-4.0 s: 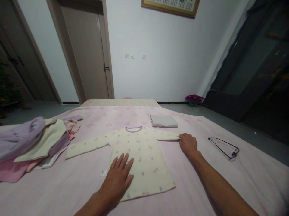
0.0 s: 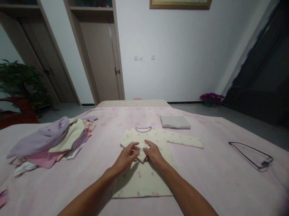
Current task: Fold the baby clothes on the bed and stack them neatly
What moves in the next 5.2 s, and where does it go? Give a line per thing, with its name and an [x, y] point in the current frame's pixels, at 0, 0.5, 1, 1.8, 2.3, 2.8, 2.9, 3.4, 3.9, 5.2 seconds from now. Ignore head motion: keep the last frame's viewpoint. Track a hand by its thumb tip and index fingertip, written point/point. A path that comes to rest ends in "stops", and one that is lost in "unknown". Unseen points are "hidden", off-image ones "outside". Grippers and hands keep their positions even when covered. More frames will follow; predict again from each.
cream patterned baby shirt with purple collar: [143, 158] [143, 159] [147, 158] [149, 157] [150, 155] [151, 152] [151, 152] [151, 153] [151, 153] [153, 157]
left hand: [139, 153]/[139, 145] [119, 170]/[116, 171] [133, 167]/[134, 165] [138, 156]/[136, 144] [131, 134]/[133, 132] [134, 135]/[134, 129] [134, 135]/[135, 130] [134, 133]/[134, 130] [133, 134]/[133, 129] [147, 154]/[145, 144]
right hand: [142, 147]/[144, 140] [151, 142]/[151, 134] [160, 135]/[161, 130] [159, 131]/[161, 126] [143, 153]/[136, 148] [137, 163]/[132, 161] [137, 166]/[133, 165] [133, 169]/[132, 168] [139, 173]/[135, 172] [166, 150]/[162, 146]

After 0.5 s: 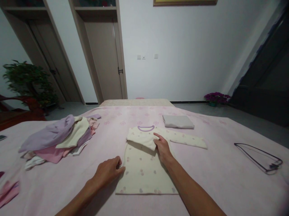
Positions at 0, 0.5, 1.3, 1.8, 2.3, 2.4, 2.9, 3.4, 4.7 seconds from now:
cream patterned baby shirt with purple collar: [146, 157] [149, 156] [151, 156] [153, 153] [154, 151] [154, 151] [153, 151] [153, 152] [155, 156]
left hand: [122, 167]/[119, 168] [136, 165]/[136, 163] [141, 154]/[138, 142] [133, 132]/[135, 131] [136, 134]/[137, 128] [136, 134]/[137, 129] [136, 132]/[136, 129] [135, 132]/[135, 128] [149, 152]/[148, 143]
right hand: [154, 141]/[154, 133] [163, 134]/[164, 129] [162, 130]/[164, 125] [145, 151]/[138, 147] [140, 162]/[134, 160] [140, 164]/[135, 163] [136, 167]/[134, 166] [142, 171]/[138, 170] [169, 149]/[165, 146]

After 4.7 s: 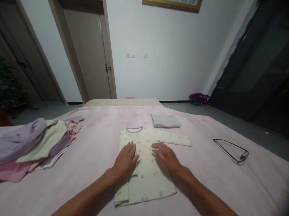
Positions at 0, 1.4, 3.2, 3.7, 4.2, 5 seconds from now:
cream patterned baby shirt with purple collar: [143, 158] [142, 159] [137, 153] [137, 155] [136, 157] [138, 160]
left hand: [137, 156]/[136, 146] [135, 136]/[136, 135] [152, 165]/[158, 160] [154, 172]/[156, 172] [154, 189]/[159, 179] [137, 149]/[138, 147]
right hand: [157, 151]/[153, 147] [163, 150]/[161, 144] [146, 133]/[145, 127] [146, 134]/[145, 129] [144, 139]/[142, 133] [146, 158]/[144, 147]

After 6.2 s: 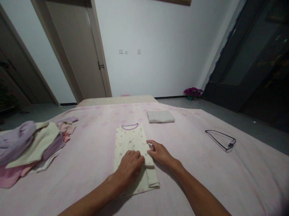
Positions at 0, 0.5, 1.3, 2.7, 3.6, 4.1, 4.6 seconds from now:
cream patterned baby shirt with purple collar: [133, 150] [133, 151] [132, 153] [132, 153] [131, 155] [131, 152] [131, 140]
left hand: [138, 165]/[142, 164] [150, 172]/[152, 168] [147, 180]/[152, 164] [119, 143]/[122, 138] [115, 165]/[119, 164] [115, 162]/[118, 161] [117, 144]/[116, 149]
right hand: [150, 152]/[147, 143] [148, 142]/[146, 134] [135, 134]/[137, 127] [143, 148]/[137, 145] [151, 158]/[144, 155] [148, 158]/[142, 154] [145, 138]/[143, 138]

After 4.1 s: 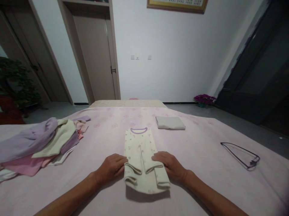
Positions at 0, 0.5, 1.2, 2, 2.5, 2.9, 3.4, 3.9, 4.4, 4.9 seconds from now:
cream patterned baby shirt with purple collar: [142, 157] [140, 144] [139, 144] [139, 144] [140, 161] [140, 149] [138, 145] stops
left hand: [126, 165]/[128, 165] [127, 148]/[125, 152] [133, 149]/[133, 139] [124, 156]/[131, 146] [123, 171]/[130, 163] [123, 152]/[125, 149] [123, 144]/[121, 135] [133, 146]/[133, 139] [119, 146]/[118, 145] [127, 146]/[123, 149]
right hand: [159, 166]/[153, 160] [154, 144]/[153, 144] [146, 148]/[145, 138] [158, 157]/[149, 146] [160, 168]/[151, 157] [154, 149]/[152, 144] [154, 141]/[155, 135] [142, 145]/[142, 138] [160, 143]/[158, 138] [148, 155]/[147, 154]

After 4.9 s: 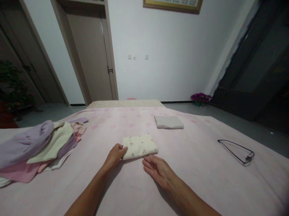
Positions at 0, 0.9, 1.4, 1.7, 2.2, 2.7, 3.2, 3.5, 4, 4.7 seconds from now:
cream patterned baby shirt with purple collar: [139, 147] [169, 111] [171, 116] [171, 117] [170, 120] stops
lavender baby garment: [25, 143] [25, 143] [25, 143] [25, 143] [25, 143] [25, 143] [25, 143] [6, 148] [6, 129] [112, 153]
left hand: [127, 147]/[123, 150] [132, 149]/[132, 150] [132, 149]/[133, 152] [132, 150]/[133, 152] [131, 150]/[133, 152] [131, 150]/[133, 152] [108, 140]/[111, 136] [50, 135]/[38, 129] [16, 112]/[26, 110] [99, 156]/[101, 151]
right hand: [148, 156]/[147, 155] [170, 113]/[172, 110] [170, 113]/[169, 113] unknown

